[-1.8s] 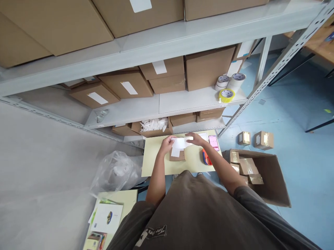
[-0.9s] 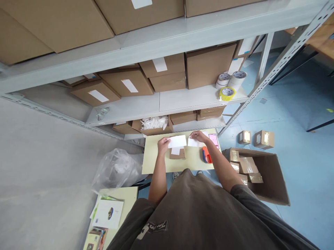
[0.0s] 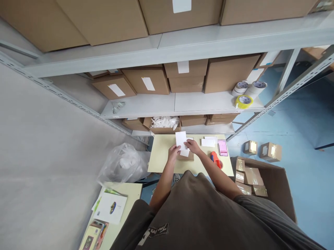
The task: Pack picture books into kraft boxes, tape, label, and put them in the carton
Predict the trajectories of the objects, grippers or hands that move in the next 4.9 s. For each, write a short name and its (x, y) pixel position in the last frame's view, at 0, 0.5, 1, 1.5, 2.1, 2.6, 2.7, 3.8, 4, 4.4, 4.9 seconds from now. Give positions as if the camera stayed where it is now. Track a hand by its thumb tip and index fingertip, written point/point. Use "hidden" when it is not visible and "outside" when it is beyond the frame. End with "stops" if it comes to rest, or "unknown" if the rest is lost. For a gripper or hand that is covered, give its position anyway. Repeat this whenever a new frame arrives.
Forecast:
white shipping label: (181, 140) (168, 135) (172, 135) (174, 135) (194, 141) (197, 142) (195, 143) (132, 144) (134, 142) (167, 141) (182, 150)
white label backing paper: hidden hidden hidden hidden hidden (201, 138) (199, 138) (147, 122) (148, 123) hidden hidden
left hand: (181, 146)/(180, 145) (169, 140)/(170, 141) (173, 140)/(174, 141) (176, 141)/(176, 141) (190, 142)/(189, 141) (195, 144)/(194, 146) (194, 143)/(193, 146) (131, 145)/(135, 146) (134, 144)/(137, 145) (167, 148)/(168, 147) (180, 154)/(180, 158)
right hand: (183, 142)/(187, 146) (176, 144)/(178, 145) (180, 143)/(181, 145) (183, 143)/(183, 145) (191, 144)/(191, 145) (200, 144)/(200, 147) (198, 143)/(199, 146) (150, 124)/(153, 123) (150, 129)/(153, 128) (168, 144)/(168, 147) (183, 156)/(184, 157)

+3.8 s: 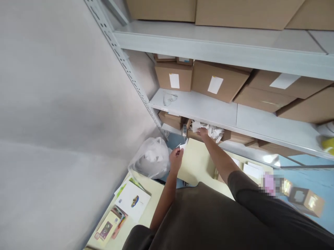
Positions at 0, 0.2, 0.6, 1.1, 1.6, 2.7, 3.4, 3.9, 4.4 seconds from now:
white shipping label: (182, 147) (184, 146) (220, 158) (233, 174) (231, 175) (229, 172) (230, 175) stops
left hand: (182, 149)/(183, 150) (185, 149)/(186, 150) (218, 166)/(218, 164) (230, 178)/(226, 181) (228, 178)/(227, 180) (227, 176)/(225, 178) (230, 178)/(230, 173) (231, 186)/(233, 171) (229, 186)/(234, 172)
right hand: (197, 127)/(199, 127) (199, 134)/(200, 134) (224, 163)/(218, 165) (236, 182)/(233, 183) (233, 183)/(238, 183) (230, 182)/(237, 184) (234, 184)/(236, 182) (230, 196)/(233, 184) (231, 188)/(234, 181)

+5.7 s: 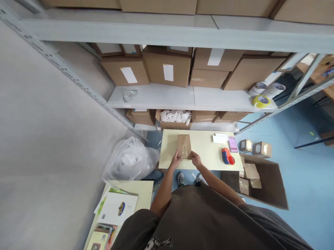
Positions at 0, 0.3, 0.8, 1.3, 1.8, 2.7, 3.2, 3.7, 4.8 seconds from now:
small taped kraft box: (184, 147) (195, 140) (251, 155) (292, 193) (264, 191) stops
orange and blue tape dispenser: (228, 156) (228, 156) (228, 156) (228, 156) (228, 156) (227, 154) (222, 154) (225, 151) (227, 148)
left hand: (184, 156)/(177, 147) (194, 150)/(189, 140) (255, 162)/(253, 152) (309, 191)/(302, 181) (287, 173)/(284, 168) (213, 143)/(209, 136) (214, 157)/(213, 152) (221, 157)/(219, 154) (223, 138)/(221, 140)
right hand: (189, 157)/(187, 152) (201, 153)/(201, 146) (261, 170)/(262, 165) (314, 211)/(310, 211) (321, 200)/(318, 198) (231, 148)/(234, 140) (227, 158)/(227, 153) (229, 156)/(228, 153) (234, 157)/(232, 151)

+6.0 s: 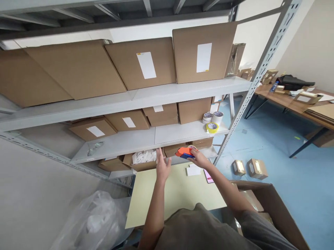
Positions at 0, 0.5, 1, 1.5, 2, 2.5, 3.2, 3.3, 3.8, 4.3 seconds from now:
orange and blue tape dispenser: (185, 153) (184, 133) stops
left hand: (170, 157)/(162, 148) (163, 166)/(155, 158) (161, 175)/(159, 169) (155, 202)/(151, 194) (121, 233)/(115, 223) outside outside outside outside outside
right hand: (188, 158)/(189, 155) (186, 135)/(184, 131) (181, 145)/(179, 140) (177, 179)/(175, 173) (146, 198)/(144, 188) outside outside outside outside outside

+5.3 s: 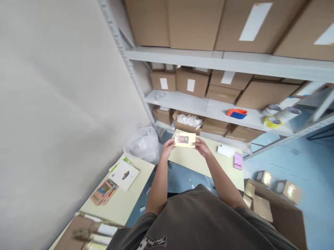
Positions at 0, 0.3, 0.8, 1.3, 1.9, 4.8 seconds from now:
small pink and yellow picture book: (185, 140) (203, 135) (195, 128) (202, 130) (205, 128) (179, 135)
left hand: (176, 142)/(175, 139) (192, 135)/(190, 132) (192, 130)/(194, 128) (195, 131)/(195, 128) (199, 129)/(199, 123) (188, 128)/(188, 123)
right hand: (193, 144)/(194, 140) (208, 141)/(211, 139) (195, 137)/(199, 131) (203, 135)/(205, 132) (209, 134)/(210, 128) (208, 140)/(210, 136)

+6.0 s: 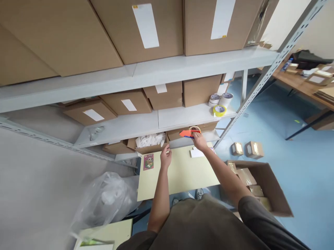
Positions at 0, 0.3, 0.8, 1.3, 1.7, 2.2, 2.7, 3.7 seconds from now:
orange and blue tape dispenser: (190, 133) (197, 161) (198, 172) (203, 171) stops
white foam wrap pouch: hidden hidden hidden hidden hidden (102, 206) (111, 205) (100, 211)
left hand: (171, 149)/(169, 144) (169, 160)/(169, 154) (159, 172)/(159, 166) (143, 174)/(144, 168) (122, 206)/(118, 202) (106, 223)/(103, 223) (111, 207)/(107, 206) (93, 215)/(98, 210)
right hand: (193, 138)/(191, 137) (198, 167)/(196, 165) (201, 176)/(201, 169) (171, 165)/(172, 157) (142, 177)/(141, 169) (124, 204)/(120, 197) (113, 198)/(114, 191) (109, 202)/(114, 194)

